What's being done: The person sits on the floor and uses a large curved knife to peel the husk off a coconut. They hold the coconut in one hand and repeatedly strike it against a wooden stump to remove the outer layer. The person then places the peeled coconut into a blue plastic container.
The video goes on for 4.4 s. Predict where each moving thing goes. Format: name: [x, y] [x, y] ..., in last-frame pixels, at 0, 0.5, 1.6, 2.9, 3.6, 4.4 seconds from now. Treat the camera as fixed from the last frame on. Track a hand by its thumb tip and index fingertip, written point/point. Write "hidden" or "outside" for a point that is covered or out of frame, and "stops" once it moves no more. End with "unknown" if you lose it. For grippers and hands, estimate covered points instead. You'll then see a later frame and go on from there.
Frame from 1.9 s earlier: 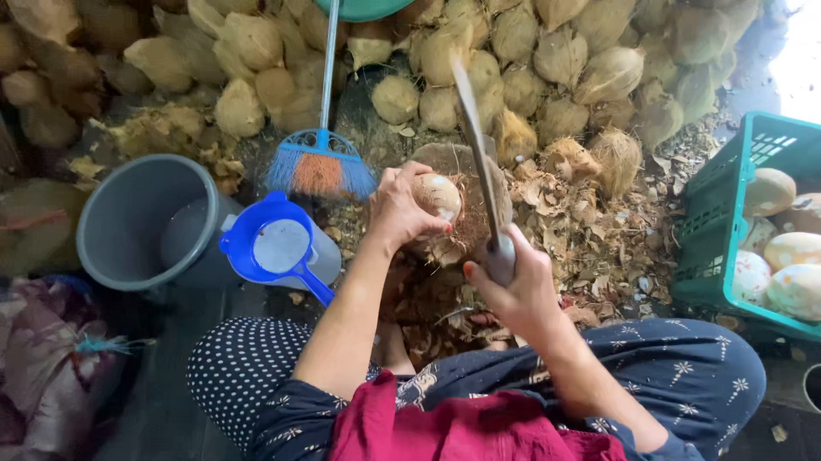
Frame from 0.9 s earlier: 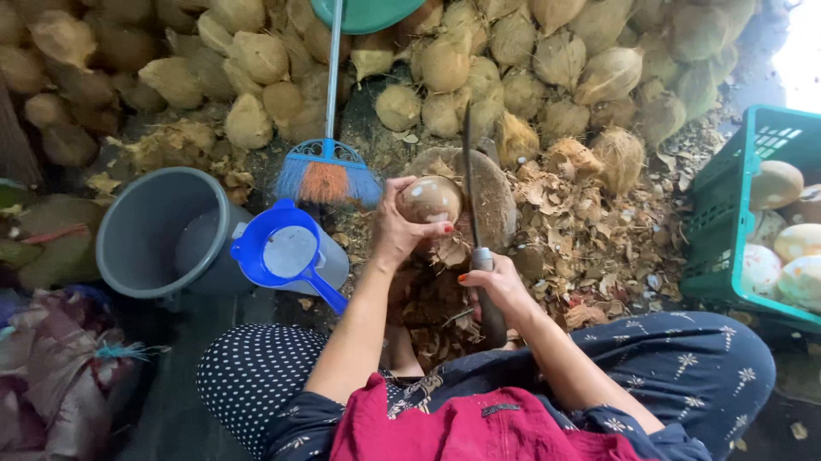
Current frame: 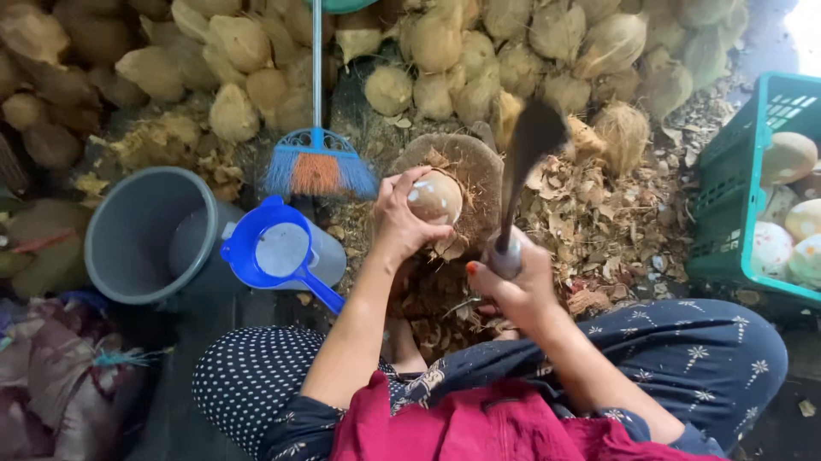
partly shelled tan coconut: [432, 200] [433, 199] [426, 203] [419, 209] [411, 209] [376, 196]
large curved knife: [514, 192] [474, 219] [522, 191] [474, 242] [462, 213] [496, 202]
left hand: [451, 231]/[427, 171] [453, 231]/[426, 169] [440, 239]/[421, 174] [436, 246]/[408, 189] [424, 249]/[400, 185] [383, 186]/[354, 173]
right hand: [469, 264]/[483, 265] [469, 264]/[475, 270] [472, 274]/[484, 277] [454, 262]/[466, 250] [459, 273]/[466, 268] [481, 264]/[489, 256]

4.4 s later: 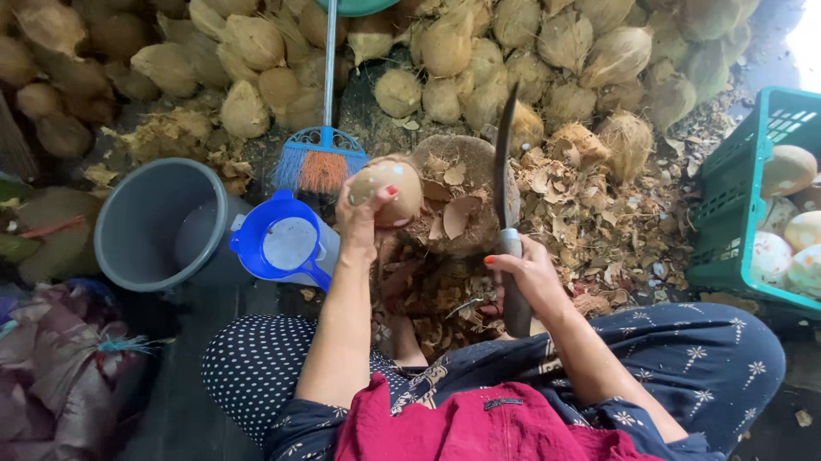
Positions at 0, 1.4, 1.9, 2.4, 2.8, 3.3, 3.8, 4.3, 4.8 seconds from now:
partly shelled tan coconut: [386, 192] [434, 192] [436, 190] [435, 189] [433, 195] [431, 196] [432, 194] [431, 197] [417, 196]
large curved knife: [503, 202] [508, 173] [507, 171] [496, 174] [471, 200] [472, 197] [487, 181] [495, 182] [468, 219]
left hand: [394, 183]/[365, 169] [451, 221]/[422, 166] [451, 220]/[430, 164] [449, 222]/[434, 164] [437, 228]/[432, 169] [436, 227]/[430, 169] [438, 225]/[424, 168] [439, 225]/[424, 169] [435, 221]/[399, 169]
right hand: [487, 262]/[495, 255] [481, 267]/[495, 253] [471, 266]/[490, 258] [474, 262]/[488, 248] [465, 270]/[470, 260] [466, 270]/[468, 257] [466, 264]/[478, 253] [474, 266]/[481, 253] [463, 271]/[468, 268]

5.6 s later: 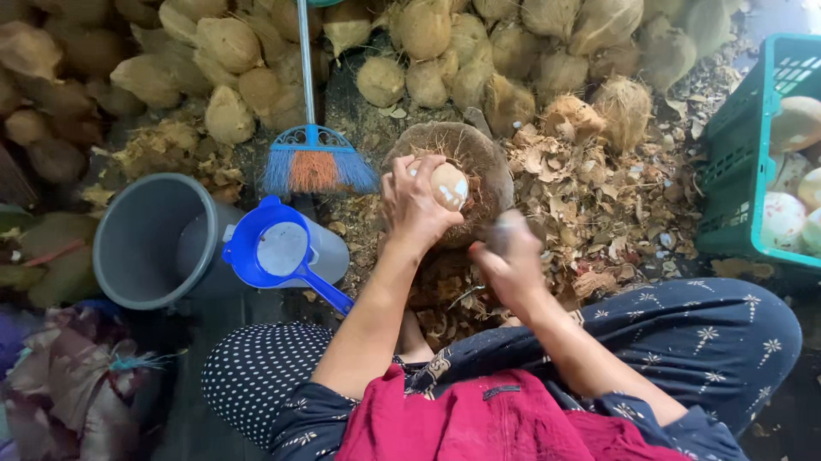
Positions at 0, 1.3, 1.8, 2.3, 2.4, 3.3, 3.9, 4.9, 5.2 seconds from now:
partly shelled tan coconut: [440, 187] [433, 185] [428, 188] [429, 189] [423, 188] [412, 208] [381, 187] [409, 181] [394, 180]
large curved knife: [498, 220] [488, 177] [464, 199] [491, 188] [506, 177] [449, 221] [450, 205] [466, 169] [439, 217]
left hand: [459, 219]/[442, 163] [446, 216]/[426, 163] [443, 219]/[421, 168] [439, 218]/[424, 165] [437, 221]/[417, 165] [437, 222]/[393, 180] [395, 190]/[351, 163] [435, 208]/[396, 153] [423, 194]/[373, 148]
right hand: [477, 241]/[491, 229] [468, 257]/[478, 243] [454, 264]/[464, 257] [513, 232]/[498, 228] [525, 233]/[506, 224] [425, 267]/[432, 263] [440, 267]/[453, 244] [463, 245]/[467, 224] [438, 268]/[442, 265]

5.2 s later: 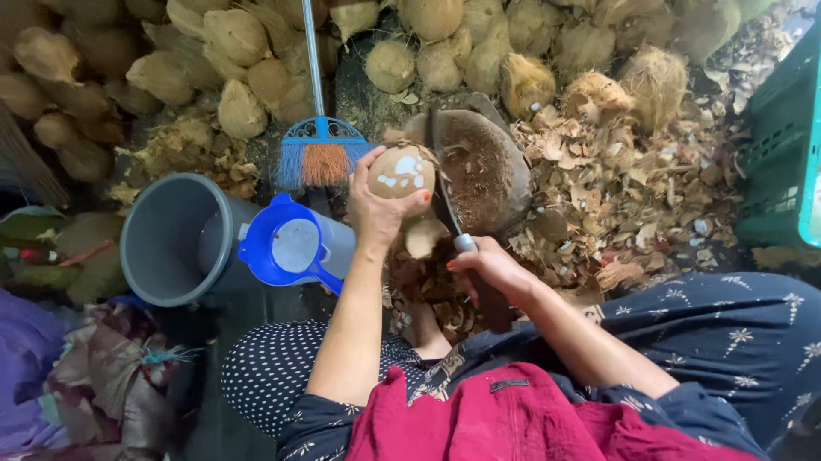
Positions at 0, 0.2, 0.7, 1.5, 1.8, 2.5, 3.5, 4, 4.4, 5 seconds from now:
partly shelled tan coconut: [400, 179] [395, 186] [394, 189] [394, 194] [399, 195] [411, 189] [406, 200] [401, 187] [410, 194] [422, 185]
large curved knife: [449, 215] [462, 180] [462, 167] [451, 205] [475, 176] [461, 204] [438, 212] [430, 197] [460, 204] [483, 169]
left hand: [430, 193]/[378, 147] [423, 202]/[379, 152] [417, 222]/[379, 160] [417, 230]/[384, 164] [421, 231]/[390, 163] [437, 227]/[404, 163] [438, 231]/[403, 178] [417, 231]/[389, 155] [447, 235]/[381, 172] [445, 216]/[411, 156]
right hand: [448, 268]/[453, 265] [460, 244]/[461, 235] [461, 243]/[470, 223] [454, 269]/[460, 259] [461, 228]/[472, 230] [450, 263]/[463, 252] [464, 277]/[472, 268] [443, 281]/[460, 267] [452, 264]/[464, 253] [471, 251]/[483, 244]

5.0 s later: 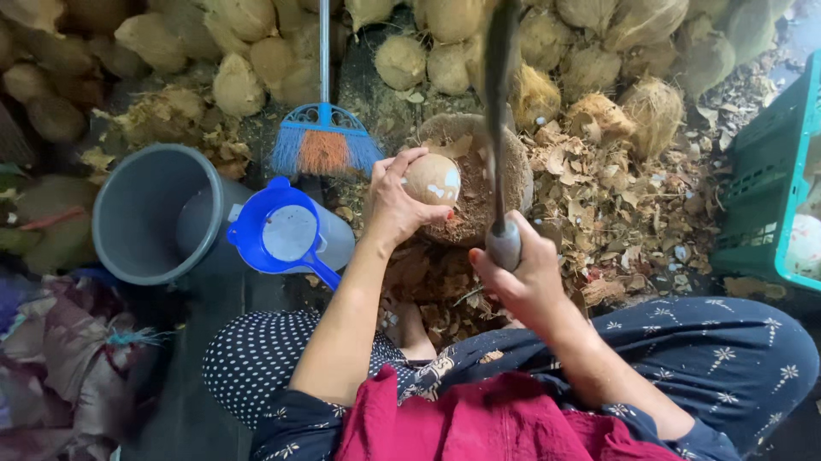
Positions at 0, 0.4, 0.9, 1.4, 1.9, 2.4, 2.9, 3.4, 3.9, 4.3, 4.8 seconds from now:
partly shelled tan coconut: [431, 182] [431, 184] [430, 183] [428, 182] [428, 192] [419, 191] [414, 191] [416, 194] stops
large curved knife: [498, 173] [484, 180] [474, 194] [469, 205] [473, 217] [467, 212] [456, 210] [457, 210] [456, 207] [460, 207] [465, 213]
left hand: [451, 216]/[423, 152] [449, 219]/[427, 154] [448, 221]/[429, 154] [439, 219]/[427, 152] [456, 229]/[425, 154] [435, 229]/[418, 156] [431, 232]/[420, 156] [425, 235]/[414, 158] [427, 235]/[419, 159] [431, 239]/[420, 161] [430, 241]/[413, 160]
right hand: [477, 253]/[489, 247] [468, 263]/[478, 256] [464, 264]/[471, 259] [459, 264]/[468, 263] [464, 270]/[473, 269] [457, 270]/[466, 265] [457, 279]/[466, 276] [450, 280]/[460, 273] [452, 274]/[459, 272] [457, 290]/[467, 288] [460, 270]/[468, 270]

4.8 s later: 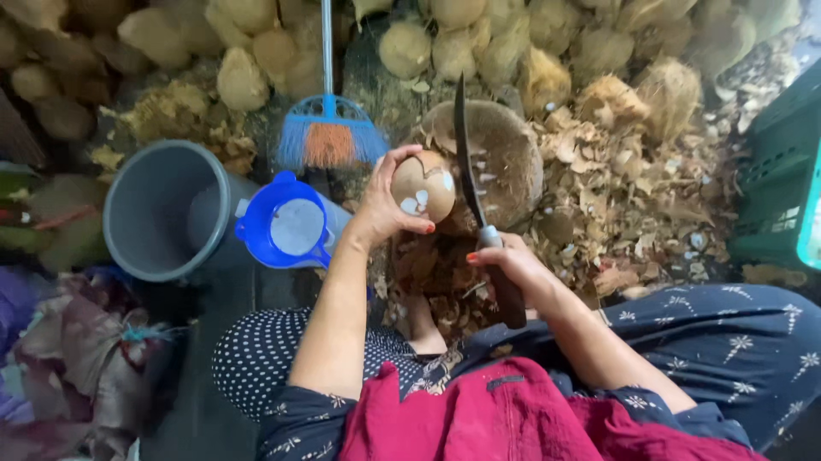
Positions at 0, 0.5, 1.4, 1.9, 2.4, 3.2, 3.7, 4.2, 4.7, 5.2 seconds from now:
partly shelled tan coconut: [422, 187] [424, 193] [282, 172] [316, 160] [409, 178] [463, 157] [458, 152] [465, 154] [464, 155] [427, 178]
large curved knife: [473, 201] [476, 200] [418, 204] [428, 239] [488, 203] [514, 171] [507, 185] [503, 185] [536, 157] [486, 200]
left hand: [438, 231]/[419, 148] [442, 230]/[420, 152] [277, 180]/[249, 158] [309, 161]/[280, 143] [440, 212]/[389, 144] [478, 193]/[470, 134] [473, 191]/[471, 136] [481, 192]/[470, 128] [478, 196]/[469, 132] [447, 214]/[420, 143]
right hand: [469, 260]/[477, 260] [472, 270]/[477, 260] [421, 253]/[422, 254] [448, 305]/[454, 296] [483, 271]/[492, 260] [504, 253]/[521, 234] [495, 261]/[505, 250] [487, 249]/[495, 247] [498, 233]/[516, 233] [479, 261]/[484, 257]

